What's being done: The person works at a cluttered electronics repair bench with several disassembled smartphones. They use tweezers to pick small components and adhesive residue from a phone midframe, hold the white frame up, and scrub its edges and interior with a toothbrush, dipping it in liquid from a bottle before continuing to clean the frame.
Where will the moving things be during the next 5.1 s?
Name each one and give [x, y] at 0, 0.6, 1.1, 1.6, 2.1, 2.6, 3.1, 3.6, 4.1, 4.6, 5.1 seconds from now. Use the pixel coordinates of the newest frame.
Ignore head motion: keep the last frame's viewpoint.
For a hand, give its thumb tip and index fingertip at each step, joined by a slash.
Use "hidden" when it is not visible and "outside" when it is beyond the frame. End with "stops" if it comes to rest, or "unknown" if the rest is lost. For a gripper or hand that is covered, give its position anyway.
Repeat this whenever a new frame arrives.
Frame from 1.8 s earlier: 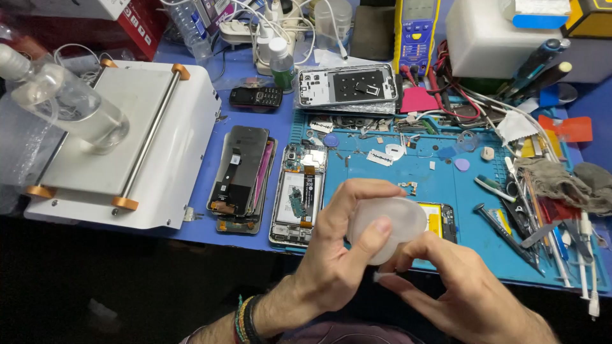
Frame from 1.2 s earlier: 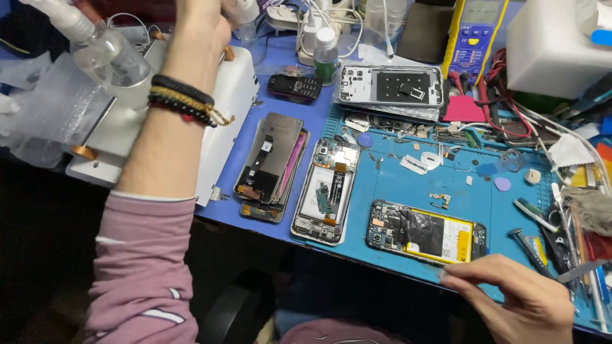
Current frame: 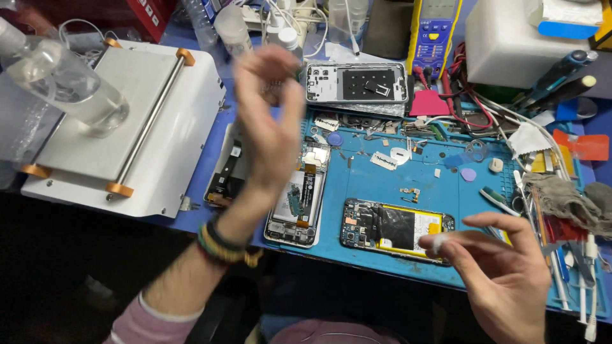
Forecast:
clear spray bottle: [69, 84] [69, 84] [69, 84] [69, 148] [307, 315] [289, 327] [108, 178] [119, 133] [127, 101] hidden hidden
small white cotton wad: [437, 244] hidden hidden hidden [261, 252] [261, 258] hidden hidden hidden hidden hidden
left hand: [304, 92]/[285, 62] [360, 254]/[370, 239] [267, 279]/[255, 278] [180, 267]/[181, 261] [247, 251]/[275, 245] [249, 260]/[271, 250] [264, 268]/[259, 261] [276, 287]/[264, 283] [317, 309]/[314, 297] [427, 340]/[423, 329] [428, 311]/[434, 300]
right hand: [447, 249]/[468, 225] [387, 268]/[395, 225] [79, 110]/[66, 64] outside/[28, 106] [294, 288]/[281, 270] [279, 306]/[276, 299] [62, 104]/[95, 105] [27, 58]/[49, 25] [253, 139]/[256, 72] [577, 243]/[590, 227] outside

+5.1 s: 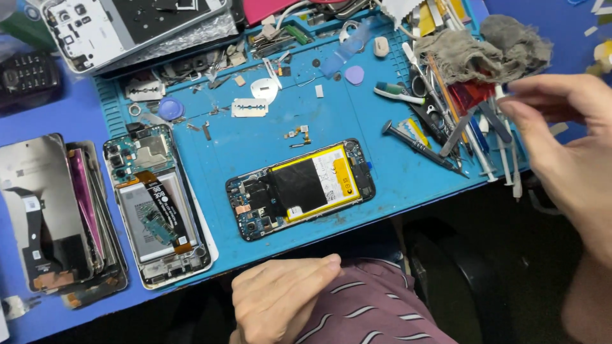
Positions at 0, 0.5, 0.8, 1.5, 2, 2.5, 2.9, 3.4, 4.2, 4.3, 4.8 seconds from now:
small white cotton wad: hidden hidden hidden hidden hidden hidden hidden hidden [327, 254] [334, 226] [360, 136]
black curved tweezers: [432, 118] [432, 118] [432, 118] [432, 118] [432, 118] [423, 85] [482, 151] [382, 239] [342, 251] [336, 248] [370, 133]
white and green toothbrush: [399, 93] [399, 93] [389, 102] [381, 103] stops
left hand: [335, 282]/[336, 270] [329, 252]/[339, 240] [325, 254]/[334, 243] [324, 253]/[322, 237] [323, 263]/[325, 252] [325, 262]/[326, 253] [326, 260]/[323, 246] [327, 260]/[317, 251] [322, 274]/[305, 265] [321, 272]/[307, 263] [246, 156]/[248, 146]
right hand: [509, 105]/[521, 83] [448, 118]/[451, 108] [428, 117]/[444, 113] [434, 134]/[402, 110] [425, 118]/[443, 107] [440, 121]/[449, 112] [479, 156]/[481, 129] [426, 236]/[434, 224] [379, 232]/[365, 225] [382, 235]/[366, 226] [410, 139]/[393, 123]

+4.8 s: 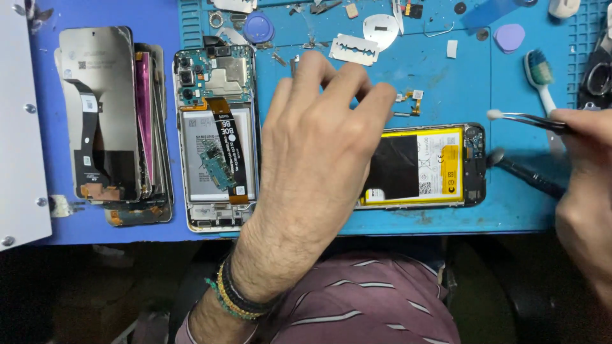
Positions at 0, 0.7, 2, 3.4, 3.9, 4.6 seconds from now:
small white cotton wad: [494, 115] hidden hidden hidden [413, 116] [448, 113]
black curved tweezers: [541, 122] [465, 101] [474, 109] [471, 108] [477, 109] [482, 108]
left hand: [368, 109]/[380, 97] [382, 106]/[382, 105] [380, 109]/[377, 119] [383, 115]/[378, 127] [376, 113]/[375, 116] [386, 111]/[379, 128]
right hand: [572, 142]/[559, 113] [504, 144]/[455, 109] [507, 144]/[458, 113] [493, 148]/[448, 112] [512, 148]/[458, 107] [542, 150]/[502, 104]

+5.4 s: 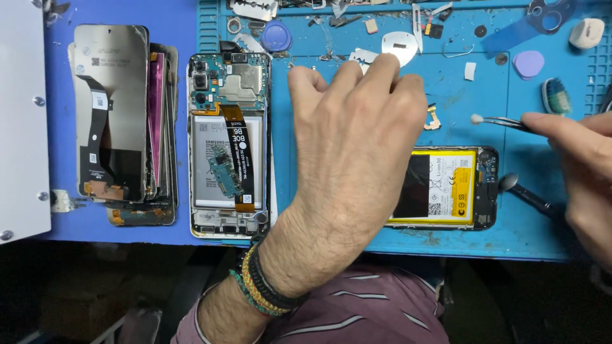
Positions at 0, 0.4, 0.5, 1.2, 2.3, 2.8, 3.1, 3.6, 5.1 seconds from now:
small white cotton wad: [476, 118] [454, 107] [448, 106] [465, 102] [435, 125] [425, 123] [428, 123] [456, 113] [430, 114]
black curved tweezers: [516, 124] [494, 108] [488, 107] [502, 101] [471, 122] [459, 121] [462, 120] [494, 110] [466, 113]
small gold and black flex cable: [431, 118] [418, 117] [418, 116] [415, 107] [419, 111] [419, 115] [418, 109] [414, 101] [417, 99]
left hand: [395, 106]/[396, 115] [437, 163]/[396, 118] [451, 175]/[398, 116] [470, 183]/[393, 120] [455, 166]/[400, 113] [444, 159]/[395, 109] [428, 151]/[394, 118] [416, 146]/[390, 123] [404, 135]/[390, 125]
right hand: [565, 166]/[542, 120] [552, 148]/[516, 94] [541, 143]/[508, 91] [544, 119]/[517, 90] [535, 152]/[483, 113] [533, 154]/[470, 115] [536, 148]/[473, 113] [530, 145]/[500, 103] [524, 156]/[477, 105]

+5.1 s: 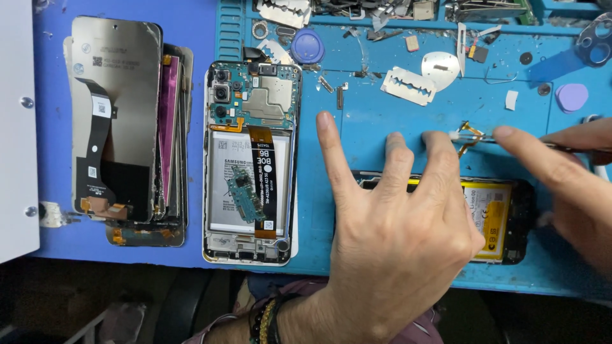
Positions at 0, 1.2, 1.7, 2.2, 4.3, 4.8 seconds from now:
small white cotton wad: [454, 136] hidden hidden [553, 132] hidden hidden
black curved tweezers: [493, 140] hidden hidden outside hidden hidden
small gold and black flex cable: [469, 137] [476, 144] [494, 147] hidden [523, 163] [494, 155]
left hand: [449, 174]/[433, 161] [441, 261]/[432, 245] [476, 170]/[476, 163] [495, 151]/[484, 180] [464, 181]/[468, 178] [437, 149]/[461, 144]

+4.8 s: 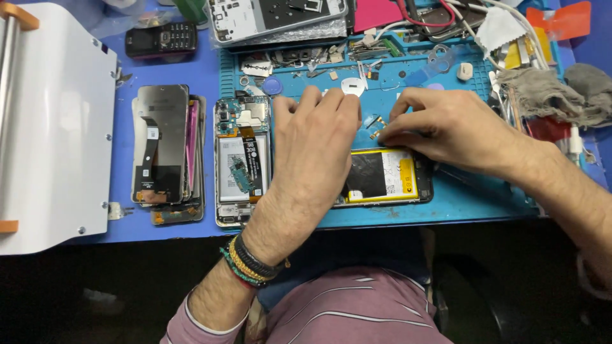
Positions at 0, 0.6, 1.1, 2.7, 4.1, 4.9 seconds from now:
black curved tweezers: [464, 145] [464, 145] [464, 145] [464, 145] [464, 145] [454, 133]
left hand: [343, 126]/[349, 117] outside outside [309, 52]/[323, 10] [406, 111]/[416, 81] [358, 93]/[347, 104]
right hand: [400, 142]/[386, 138] [347, 32]/[344, 28] outside unknown

